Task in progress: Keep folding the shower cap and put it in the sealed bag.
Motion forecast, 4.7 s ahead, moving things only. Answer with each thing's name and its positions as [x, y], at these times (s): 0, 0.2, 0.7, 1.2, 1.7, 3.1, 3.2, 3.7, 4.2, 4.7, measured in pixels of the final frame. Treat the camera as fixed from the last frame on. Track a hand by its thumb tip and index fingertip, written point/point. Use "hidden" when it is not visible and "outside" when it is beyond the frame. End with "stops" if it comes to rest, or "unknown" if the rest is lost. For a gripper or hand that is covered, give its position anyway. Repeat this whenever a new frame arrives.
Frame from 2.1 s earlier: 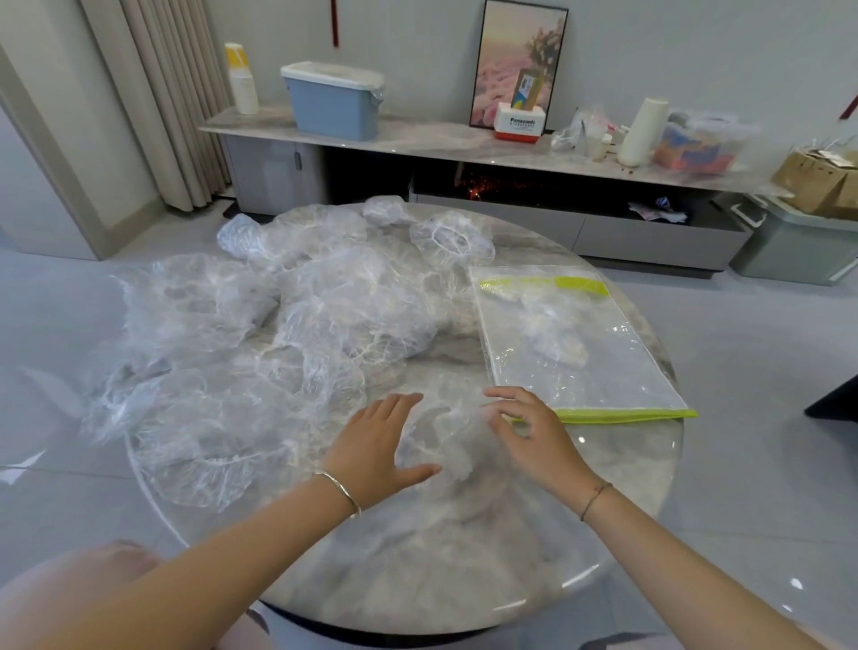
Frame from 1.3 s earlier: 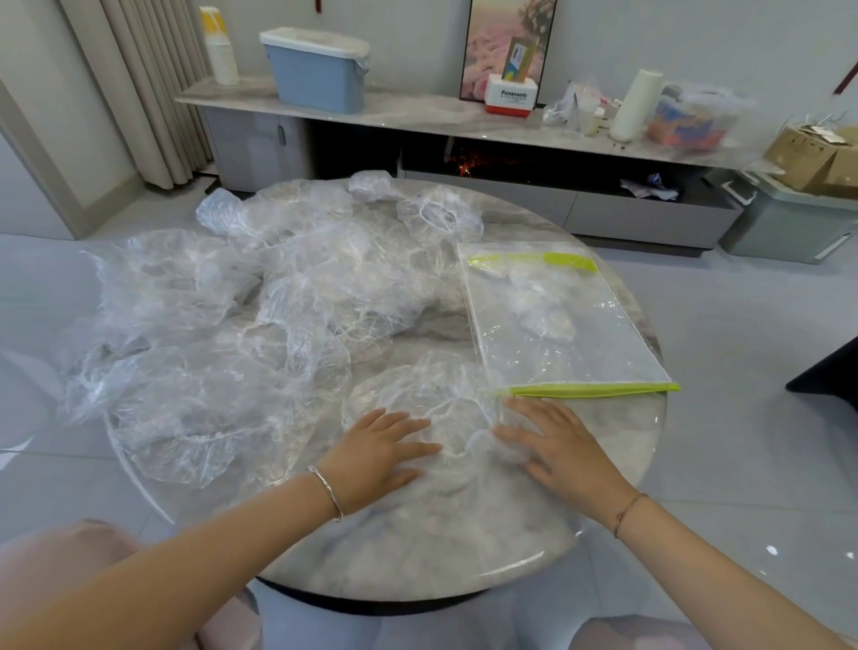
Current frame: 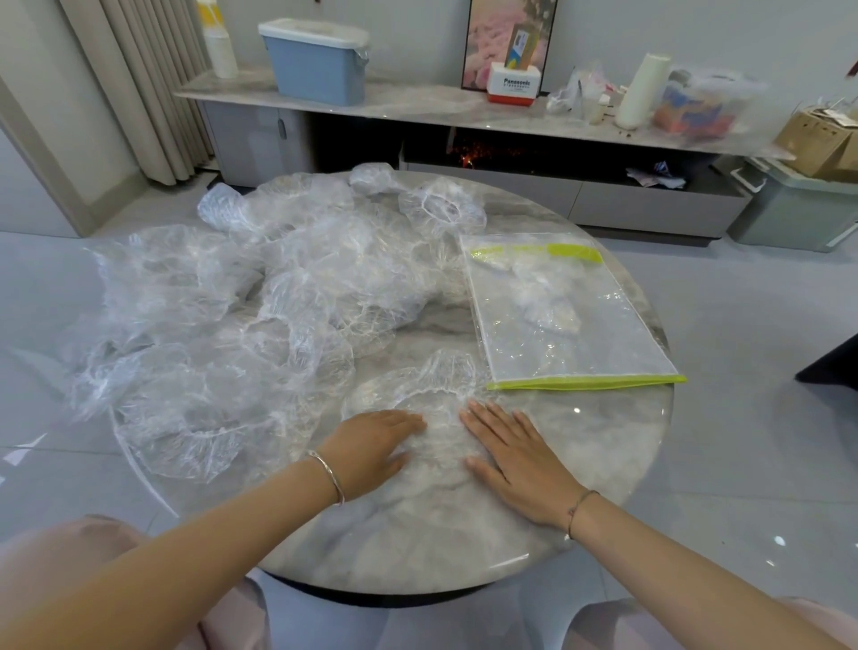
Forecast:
clear plastic shower cap: [442, 442] [435, 445] [509, 471] [526, 449] [512, 463] [533, 455] [534, 452] [545, 406] [625, 358] [627, 358]
left hand: [419, 445]/[430, 416] [418, 468]/[416, 458] [439, 450]/[506, 417] [503, 464]/[481, 454] [511, 483]/[506, 428] [513, 477]/[514, 451] [507, 475]/[508, 452] [525, 395]/[518, 406] [540, 386]/[533, 358] [532, 361]/[527, 361]
right hand: [470, 457]/[461, 403] [445, 472]/[445, 419] [527, 480]/[507, 461] [532, 464]/[563, 448] [506, 493]/[518, 427] [533, 457]/[559, 444] [539, 450]/[562, 417] [551, 408]/[545, 397] [626, 357]/[630, 347] [633, 357]/[642, 351]

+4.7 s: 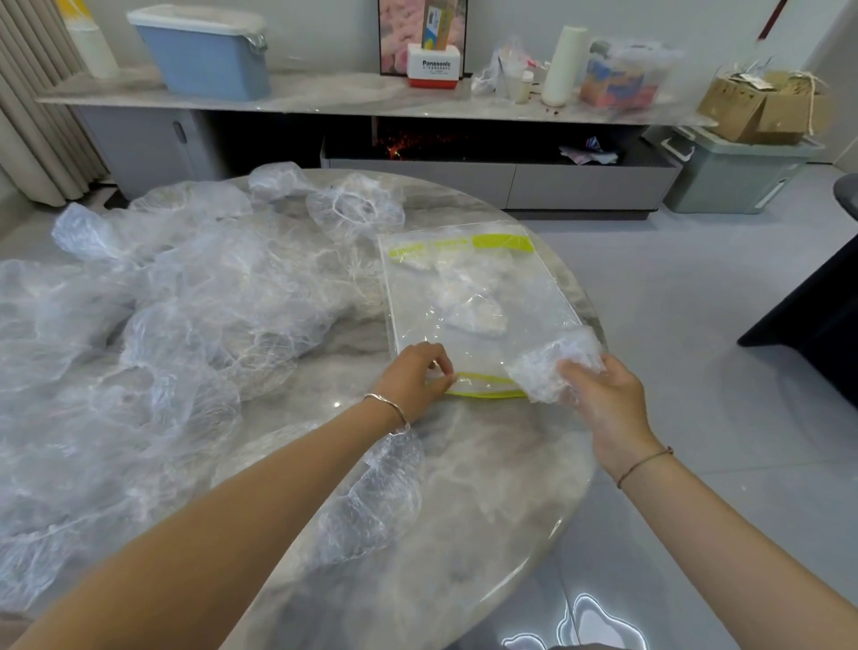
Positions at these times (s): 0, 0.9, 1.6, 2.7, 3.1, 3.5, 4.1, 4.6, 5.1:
clear plastic shower cap: [550, 367] [474, 332] [458, 342] hidden hidden hidden hidden hidden hidden
clear plastic shower cap: [351, 496] [351, 496] [351, 496] [345, 488] [339, 463] [335, 471] [324, 489] [331, 500] [342, 489]
left hand: [455, 377]/[450, 378] [466, 369]/[466, 371] [435, 383]/[427, 361] [273, 637]/[310, 492] [270, 488]/[265, 516] [276, 494]/[271, 422] [273, 555]/[298, 464] [266, 497]/[284, 491] [294, 532]/[324, 503]
right hand: [559, 363]/[566, 357] [451, 369]/[445, 363] [479, 450]/[472, 394] [369, 551]/[350, 545] [387, 468]/[382, 489] [354, 467]/[363, 424] [328, 522]/[323, 459] [321, 573]/[317, 537] [320, 550]/[319, 549]

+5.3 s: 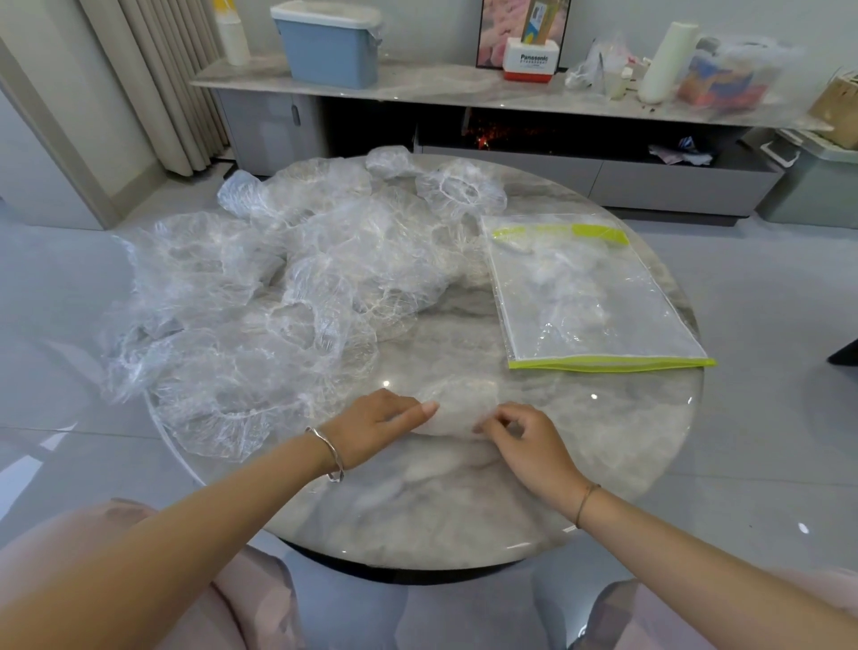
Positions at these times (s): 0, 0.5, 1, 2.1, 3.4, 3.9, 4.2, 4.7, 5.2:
clear plastic shower cap: [456, 407] [438, 405] [437, 414] [451, 409] [586, 336] [626, 347] [622, 345] [637, 329] [569, 352]
left hand: [437, 404]/[393, 430] [425, 416]/[412, 382] [433, 446]/[437, 391] [442, 428]/[427, 392] [548, 340]/[551, 345] [559, 363]/[550, 346] [559, 365]/[552, 349] [546, 339]/[540, 344] [551, 317]/[548, 328]
right hand: [481, 418]/[475, 435] [466, 413]/[457, 376] [457, 454]/[442, 402] [470, 425]/[479, 407] [597, 348]/[602, 351] [632, 348]/[645, 358] [628, 346]/[633, 342] [643, 333]/[657, 325] [593, 372]/[573, 360]

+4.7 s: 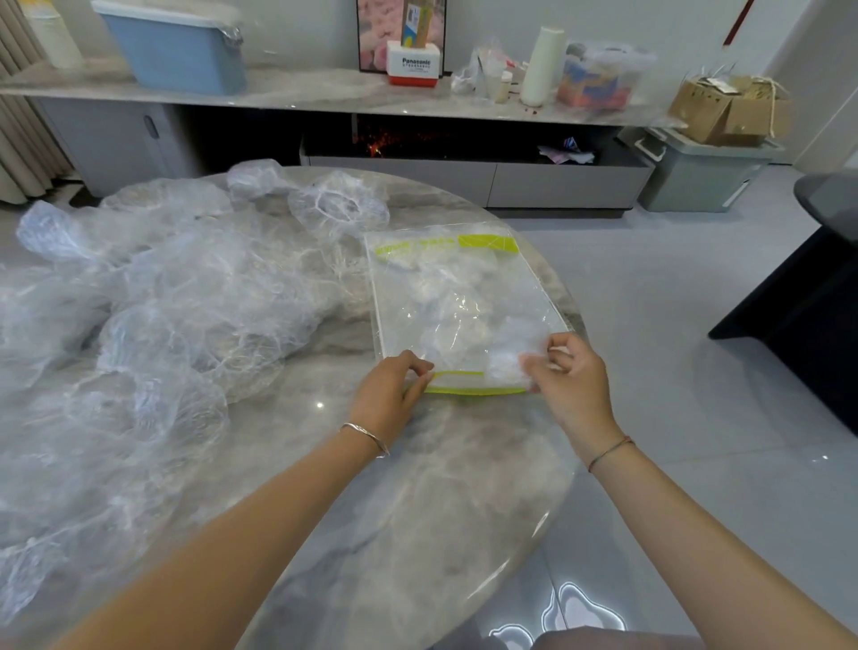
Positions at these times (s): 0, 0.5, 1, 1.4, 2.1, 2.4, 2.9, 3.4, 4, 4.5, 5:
clear plastic shower cap: [519, 352] [457, 383] [461, 346] hidden hidden hidden hidden hidden hidden hidden hidden
clear plastic shower cap: [158, 409] [158, 409] [158, 409] [158, 409] [158, 409] [141, 403] [314, 461] [334, 454] [338, 488] [327, 480] [351, 493]
left hand: [429, 373]/[423, 379] [426, 353]/[424, 365] [437, 361]/[433, 373] [432, 357]/[430, 370] [189, 433]/[132, 392] [155, 422]/[153, 421] [331, 577]/[324, 513] [291, 551]/[299, 492] [311, 548]/[325, 461] [277, 552]/[301, 483] [313, 613]/[344, 470]
right hand: [524, 358]/[536, 348] [481, 405]/[460, 393] [456, 378]/[447, 376] [450, 377]/[447, 357] [351, 431]/[342, 409] [297, 428]/[288, 405] [360, 503]/[345, 488] [373, 465]/[391, 500] [340, 483]/[340, 448] [324, 544]/[330, 460] [367, 524]/[362, 526]

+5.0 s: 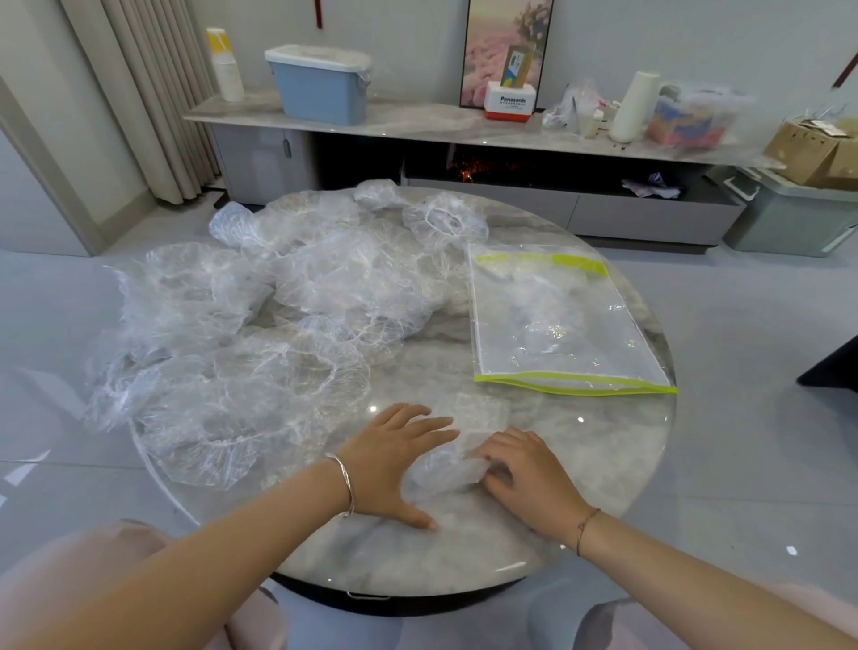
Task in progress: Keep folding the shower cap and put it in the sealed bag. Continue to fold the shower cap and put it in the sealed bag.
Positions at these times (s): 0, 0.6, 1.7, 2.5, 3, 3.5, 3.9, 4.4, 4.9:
clear plastic shower cap: [459, 449] [457, 424] [448, 424] [446, 442] [444, 436] [501, 394] [576, 379] [587, 389] [558, 361]
left hand: [440, 523]/[462, 425] [433, 438]/[424, 417] [441, 439]/[441, 416] [437, 476]/[437, 442] [440, 434]/[414, 406] [490, 381]/[489, 388] [541, 348]/[539, 351] [525, 363]/[518, 363] [541, 325]/[552, 326]
right hand: [477, 470]/[472, 472] [484, 424]/[497, 388] [463, 449]/[461, 406] [468, 460]/[474, 468] [463, 449]/[463, 426] [501, 412]/[503, 398] [574, 378]/[565, 371] [584, 387]/[584, 381] [574, 390]/[562, 377]

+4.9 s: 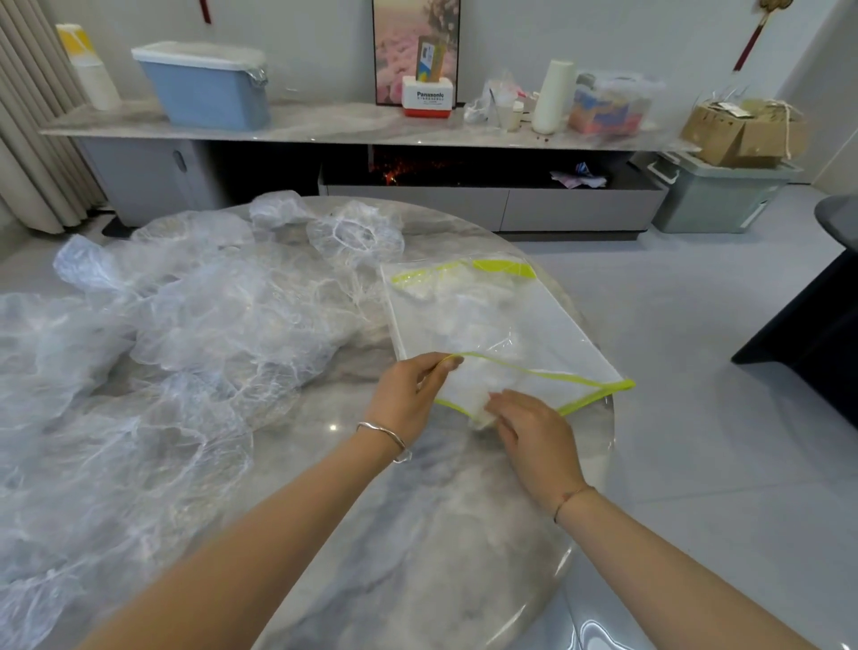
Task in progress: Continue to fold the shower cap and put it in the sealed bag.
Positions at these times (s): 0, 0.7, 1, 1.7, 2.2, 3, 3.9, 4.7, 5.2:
clear plastic shower cap: [480, 393] [440, 332] hidden hidden hidden hidden hidden hidden hidden
clear plastic shower cap: [185, 436] [185, 436] [185, 436] [213, 452] [289, 489] [320, 514] [331, 498] [334, 507] [330, 513]
clear zip bag with yellow-green seal: [489, 338] [492, 344] [489, 341] [479, 360] stops
left hand: [451, 359]/[465, 358] [452, 394]/[472, 379] [443, 386]/[462, 369] [284, 478]/[244, 435] [292, 633]/[301, 515] [247, 514]/[243, 525] [313, 570]/[307, 521] [311, 543]/[282, 522] [316, 586]/[336, 485]
right hand: [500, 427]/[485, 413] [418, 356]/[421, 330] [437, 394]/[429, 374] [362, 512]/[361, 446] [340, 633]/[325, 503] [377, 490]/[406, 506] [339, 586]/[325, 547] [365, 495]/[376, 448] [344, 545]/[341, 469]

